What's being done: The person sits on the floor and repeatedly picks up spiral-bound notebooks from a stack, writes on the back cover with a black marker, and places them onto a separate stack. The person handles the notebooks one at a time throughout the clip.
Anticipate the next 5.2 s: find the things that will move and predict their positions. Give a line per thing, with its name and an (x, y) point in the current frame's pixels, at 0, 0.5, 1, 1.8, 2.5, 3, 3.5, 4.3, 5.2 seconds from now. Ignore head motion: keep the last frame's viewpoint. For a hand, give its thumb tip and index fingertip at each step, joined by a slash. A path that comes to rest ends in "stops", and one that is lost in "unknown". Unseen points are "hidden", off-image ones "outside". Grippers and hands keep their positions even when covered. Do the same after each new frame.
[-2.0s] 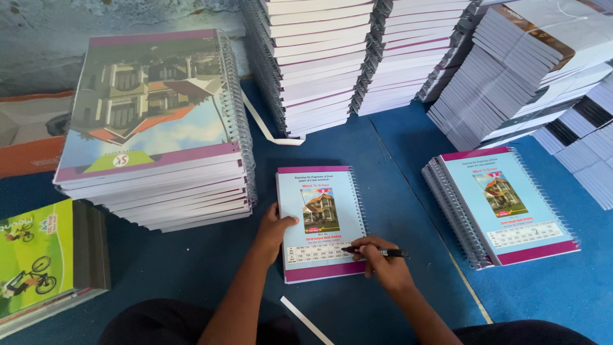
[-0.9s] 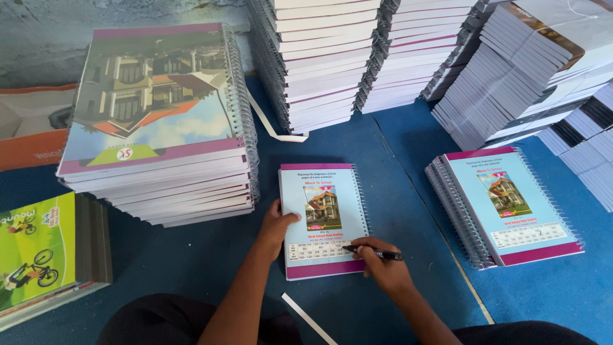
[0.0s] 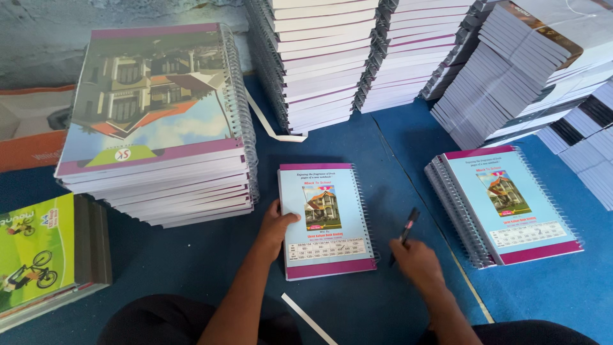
black marker: (404, 235) (398, 248) (399, 254) stops
spiral notebook with purple bands: (326, 220) (326, 220) (325, 219) (371, 182) (406, 196) (430, 203) (520, 171) (537, 201) (515, 204)
left hand: (297, 216)/(290, 200) (298, 217)/(289, 201) (299, 214)/(291, 200) (359, 179)/(366, 149) (397, 181)/(427, 165) (403, 144)/(433, 119) (436, 168)/(420, 173) (489, 202)/(474, 187) (475, 207)/(466, 196)
right hand: (394, 242)/(398, 261) (387, 256)/(399, 270) (400, 248)/(409, 261) (413, 201)/(422, 178) (459, 229)/(457, 190) (460, 228)/(453, 217) (542, 208)/(530, 197) (549, 235)/(534, 229) (552, 239)/(542, 242)

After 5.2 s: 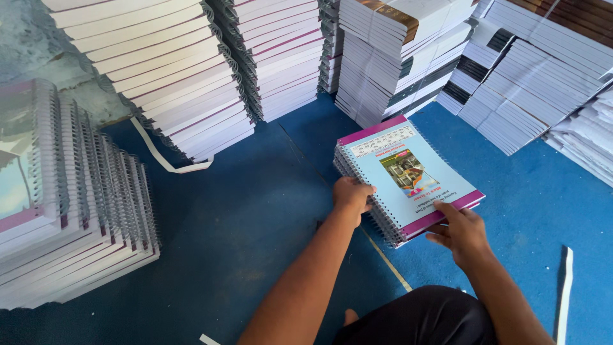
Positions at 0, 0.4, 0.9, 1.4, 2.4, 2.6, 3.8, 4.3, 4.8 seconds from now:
spiral notebook with purple bands: (21, 158) (21, 158) (21, 158) (21, 158) (21, 158) (21, 158) (91, 171) (189, 205) (237, 223)
left hand: (374, 189)/(367, 180) (378, 190)/(362, 181) (347, 193)/(338, 190) (272, 213)/(270, 207) outside outside outside (117, 208)/(112, 183) (137, 232)/(66, 193)
right hand: (438, 203)/(437, 207) (434, 212)/(449, 222) (440, 205)/(494, 197) (375, 197)/(402, 167) (42, 187)/(68, 201) (9, 191)/(47, 207) (146, 211)/(128, 146) (194, 224)/(192, 192) (225, 235)/(231, 210)

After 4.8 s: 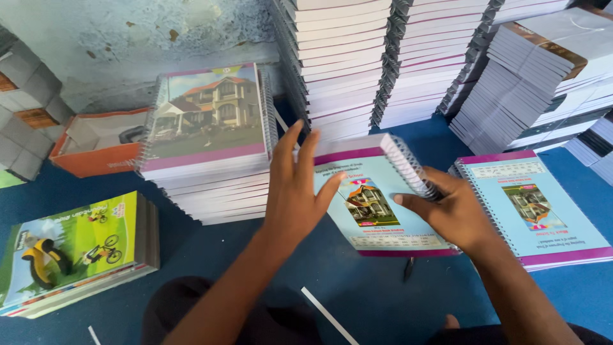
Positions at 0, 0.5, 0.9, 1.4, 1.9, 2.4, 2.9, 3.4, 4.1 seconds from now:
black marker: (410, 264) (410, 264) (410, 264) (410, 264) (410, 264) (410, 264) (410, 264) (409, 251) (412, 229)
spiral notebook with purple bands: (378, 199) (367, 188) (361, 205) (351, 221) stops
left hand: (342, 177)/(314, 134) (338, 227)/(332, 209) (334, 232)/(326, 219) (329, 239)/(321, 231) (326, 238)/(320, 233) (325, 236)/(318, 234) (324, 235)/(318, 232) (327, 242)/(318, 233) (327, 241)/(318, 232)
right hand: (396, 200)/(398, 183) (398, 187)/(402, 174) (380, 192)/(386, 183) (375, 208)/(392, 195) (419, 208)/(414, 197) (440, 220)/(433, 204) (437, 223)/(441, 207) (406, 251)/(419, 263) (415, 222)/(411, 228)

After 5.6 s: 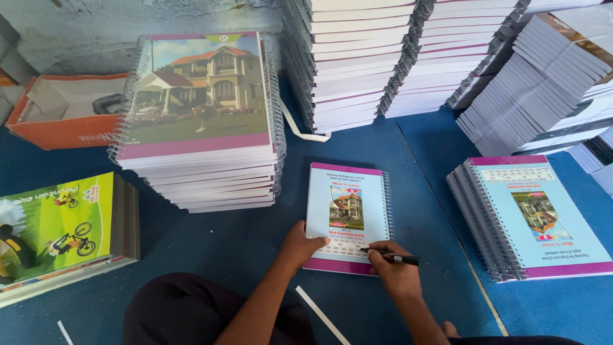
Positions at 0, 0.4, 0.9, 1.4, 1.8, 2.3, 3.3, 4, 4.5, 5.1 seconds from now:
black marker: (392, 256) (393, 254) (412, 244) (411, 251) (412, 260) stops
spiral notebook with purple bands: (349, 218) (349, 218) (349, 218) (349, 218) (349, 218) (352, 215) (435, 190) (557, 206) (567, 212) (558, 212)
left hand: (328, 240)/(316, 228) (328, 240)/(317, 228) (327, 239)/(316, 227) (324, 234)/(315, 228) (323, 236)/(314, 230) (323, 231)/(317, 224) (396, 209)/(386, 198) (528, 229)/(515, 221) (543, 236)/(528, 228) (536, 228)/(522, 229)
right hand: (371, 252)/(371, 248) (373, 250)/(372, 247) (396, 237)/(401, 262) (401, 249)/(410, 271) (411, 251)/(421, 257) (388, 219)/(396, 221) (478, 190)/(472, 180) outside/(607, 199) outside (605, 218)/(608, 205)

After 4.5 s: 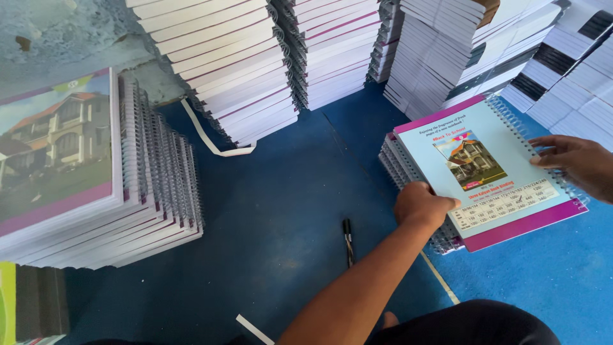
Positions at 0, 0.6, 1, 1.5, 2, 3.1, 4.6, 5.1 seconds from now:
spiral notebook with purple bands: (484, 171) (478, 172) (479, 173) (477, 170) (471, 171) stops
spiral notebook with purple bands: (53, 151) (53, 151) (53, 151) (53, 151) (53, 151) (53, 151) (65, 146) (62, 162)
left hand: (458, 204)/(446, 198) (451, 197)/(441, 200) (443, 199)/(411, 198) (495, 218)/(418, 217) (487, 220)/(416, 216) (256, 257)/(258, 253) outside outside
right hand: (532, 160)/(533, 148) (525, 166)/(529, 151) (521, 169)/(531, 150) (509, 164)/(525, 167) (504, 160)/(536, 154) (325, 223)/(316, 205) (316, 255)/(311, 223) (240, 259)/(241, 209)

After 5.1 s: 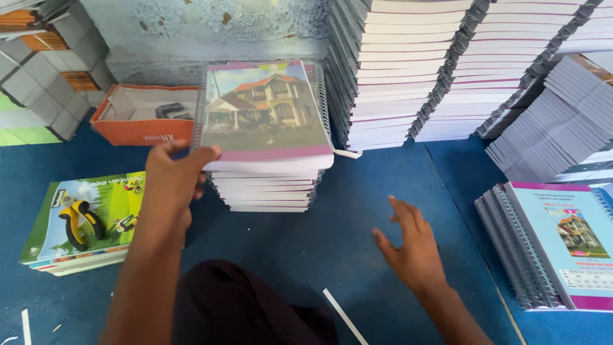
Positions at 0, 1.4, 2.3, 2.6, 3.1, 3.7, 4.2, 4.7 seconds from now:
spiral notebook with purple bands: (263, 113) (352, 148) (405, 203) (394, 209) (373, 247) stops
left hand: (216, 151)/(194, 144) (305, 170)/(318, 144) (403, 194)/(396, 176) (377, 202)/(372, 187) (352, 237)/(346, 230) (357, 240)/(341, 232) (351, 236)/(340, 232) (351, 236)/(341, 231)
right hand: (375, 235)/(390, 196) (424, 172)/(417, 142) (471, 204)/(484, 186) (421, 235)/(417, 225) (397, 257)/(399, 250) (402, 260)/(412, 260) (428, 256)/(434, 265) (425, 269)/(435, 281)

